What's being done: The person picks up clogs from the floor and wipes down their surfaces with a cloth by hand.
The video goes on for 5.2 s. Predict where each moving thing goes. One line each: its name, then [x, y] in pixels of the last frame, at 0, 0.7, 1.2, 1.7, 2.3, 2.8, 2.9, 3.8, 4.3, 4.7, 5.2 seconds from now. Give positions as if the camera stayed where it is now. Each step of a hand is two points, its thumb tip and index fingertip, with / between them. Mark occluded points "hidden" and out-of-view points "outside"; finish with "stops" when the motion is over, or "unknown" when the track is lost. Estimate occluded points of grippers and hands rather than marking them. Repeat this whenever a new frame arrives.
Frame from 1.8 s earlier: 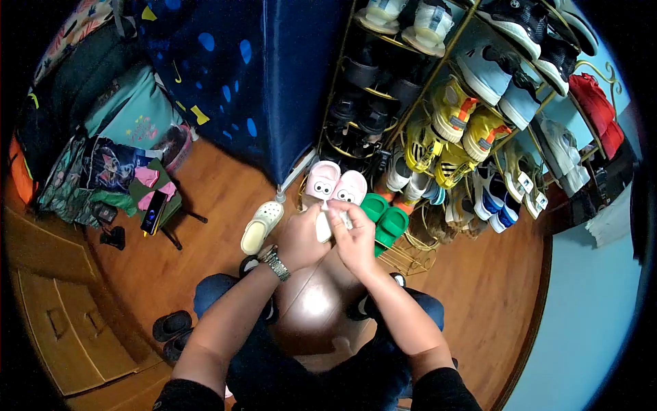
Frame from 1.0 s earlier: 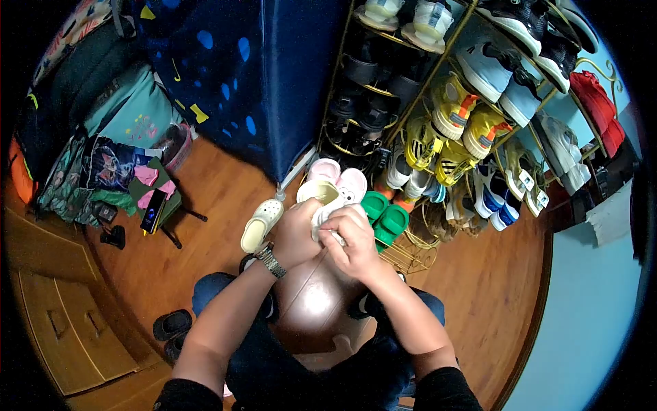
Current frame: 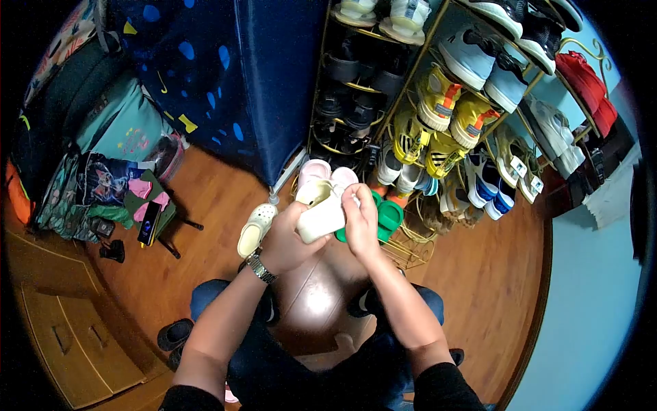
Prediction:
cream clog: [320, 209] [320, 208] [313, 203] [319, 208] [335, 202] [327, 189] [327, 189] [334, 194] [335, 186] [332, 196] [356, 223]
small white wiping cloth: [353, 201] [352, 196] [315, 230] [350, 208] [378, 187] [366, 192] [378, 177] [381, 177] [378, 191] [378, 179] [401, 172]
left hand: [330, 238]/[314, 217] [326, 238]/[308, 216] [329, 230]/[314, 211] [328, 237]/[313, 217] [326, 247]/[310, 197] [323, 232]/[301, 188] [322, 230]/[302, 190] [315, 230]/[308, 193] [320, 231]/[294, 188] [321, 242]/[299, 194] [331, 269]/[326, 216]
right hand: [346, 195]/[345, 197] [344, 192]/[344, 201] [310, 227]/[319, 228] [335, 195]/[338, 204] [367, 178]/[366, 178] [361, 194]/[366, 181] [374, 182]/[376, 174] [391, 178]/[392, 174] [374, 192]/[377, 179] [375, 188]/[371, 182] [401, 170]/[400, 167]

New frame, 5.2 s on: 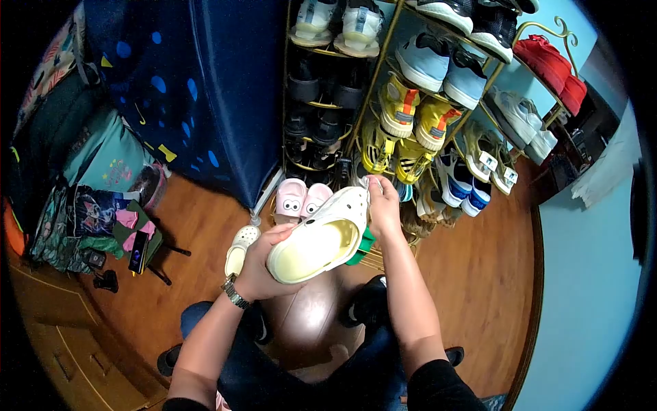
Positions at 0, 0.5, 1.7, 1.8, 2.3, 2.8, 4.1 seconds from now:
cream clog: [322, 236] [321, 231] [293, 199] [294, 200] [297, 204] [285, 204] [279, 197]
small white wiping cloth: [368, 183] [373, 181] [310, 216] hidden hidden hidden hidden
left hand: [305, 282]/[292, 233] [287, 244]/[302, 232] [280, 230]/[295, 215] [285, 230]/[295, 213] [294, 233]/[290, 212] [279, 222]/[277, 205] [279, 220]/[270, 206]
right hand: [367, 181]/[366, 178] [362, 177]/[366, 173] [305, 217]/[303, 199] [307, 218]/[301, 201] [311, 218]/[307, 204] [305, 223]/[305, 208] [296, 247]/[288, 244]

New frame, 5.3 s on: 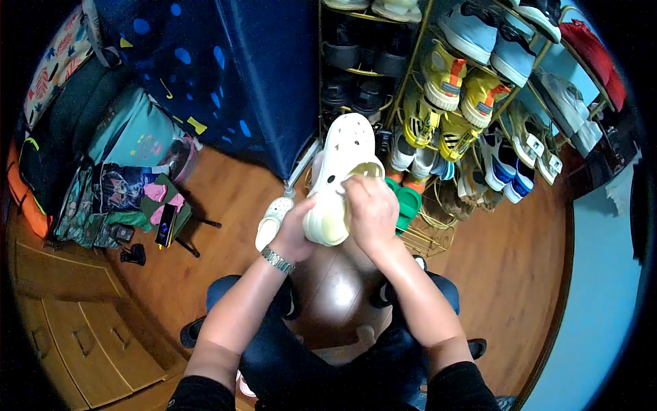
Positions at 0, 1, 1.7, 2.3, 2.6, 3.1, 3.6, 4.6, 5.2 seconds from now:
cream clog: [341, 178] [330, 171] [342, 175] [339, 195] [337, 193] [323, 224] [334, 230] [322, 221] [308, 218]
small white wiping cloth: [351, 182] hidden [336, 208] hidden hidden hidden hidden hidden hidden
left hand: [309, 192]/[332, 188] [285, 181]/[313, 179] [308, 188]/[332, 188] [335, 218]/[329, 199] [323, 198]/[319, 191] [306, 183]/[317, 183] [313, 190]/[326, 187] [290, 179]/[313, 178] [278, 169]/[309, 169]
right hand: [351, 194]/[346, 188] [318, 237]/[309, 234] [340, 200]/[335, 192] [329, 194]/[328, 181] [342, 174]/[331, 170] [314, 236]/[310, 215] [319, 228]/[320, 206] [323, 238]/[316, 215] [317, 234]/[307, 212]

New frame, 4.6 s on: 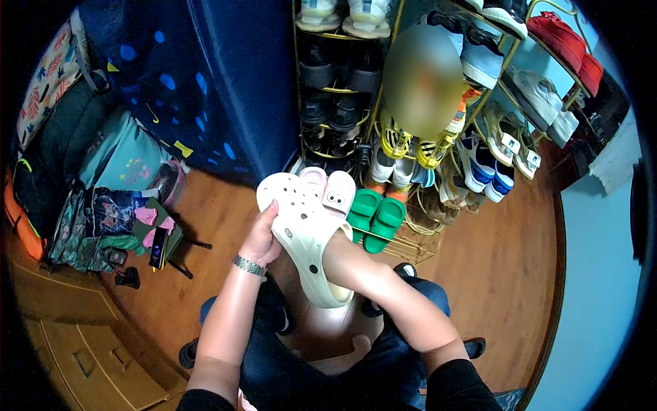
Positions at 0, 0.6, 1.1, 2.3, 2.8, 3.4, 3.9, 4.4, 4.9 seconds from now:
cream clog: [306, 236] [292, 234] [302, 240] [291, 241] [271, 225] [320, 259] [320, 256] [318, 252] [304, 245]
small white wiping cloth: hidden hidden hidden hidden [310, 259] [322, 222] [332, 193] [333, 196] [330, 201]
left hand: [273, 198]/[294, 196] [260, 190]/[290, 187] [276, 196]/[296, 198] [275, 195]/[293, 198] [249, 186]/[260, 183] [310, 214]/[303, 202] [317, 228]/[304, 203] [310, 233]/[310, 213] [290, 212]/[299, 199]
right hand: [307, 251]/[299, 230] [301, 248]/[290, 228] [292, 239]/[280, 218] [306, 252]/[295, 235] [319, 262]/[306, 260] [324, 214]/[324, 194] [328, 199]/[320, 200] [334, 198]/[326, 202] [324, 206]/[316, 199]

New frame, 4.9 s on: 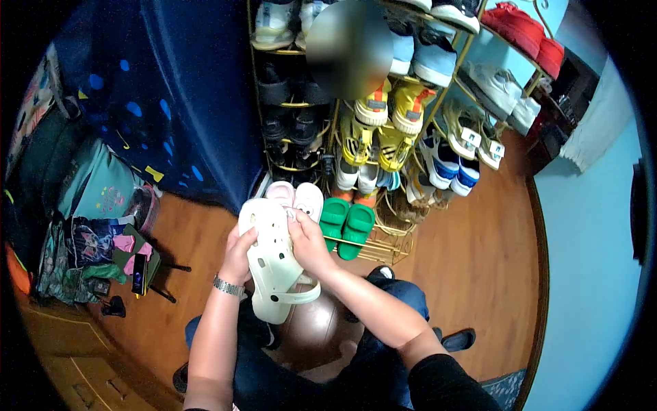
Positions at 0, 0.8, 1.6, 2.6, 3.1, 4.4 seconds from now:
cream clog: [273, 259] [278, 259] [238, 241] [272, 214] [282, 246] [269, 256]
small white wiping cloth: [294, 214] [294, 212] [279, 239] [295, 242] [282, 260] [290, 229]
left hand: [255, 228]/[264, 215] [257, 228]/[267, 217] [183, 215]/[207, 196] [250, 217]/[264, 202] [267, 250]/[284, 241] [302, 268]/[300, 252]
right hand: [289, 219]/[281, 213] [290, 218]/[282, 210] [283, 252]/[264, 234] [292, 251]/[299, 223] [290, 280]/[281, 271] [297, 230]/[289, 223]

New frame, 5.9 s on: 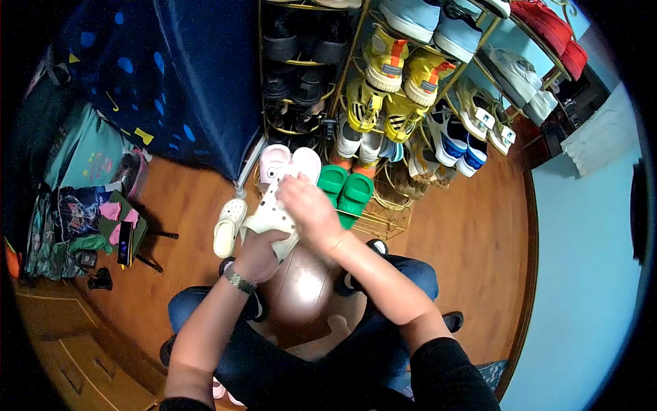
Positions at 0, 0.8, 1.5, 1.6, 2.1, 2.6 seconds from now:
cream clog: [272, 218] [275, 208] [271, 215] [266, 210] [255, 200] [271, 236]
small white wiping cloth: [284, 180] [267, 216] [281, 199] [269, 219] [267, 245] [272, 236]
left hand: [284, 231]/[289, 213] [243, 196]/[281, 189] [241, 193]/[275, 180] [239, 194]/[273, 182] [236, 191]/[255, 183] [308, 257]/[309, 251]
right hand: [294, 204]/[281, 194] [283, 228]/[265, 218] [295, 209]/[281, 195] [283, 230]/[266, 219] [281, 242]/[266, 230] [281, 237]/[267, 234]

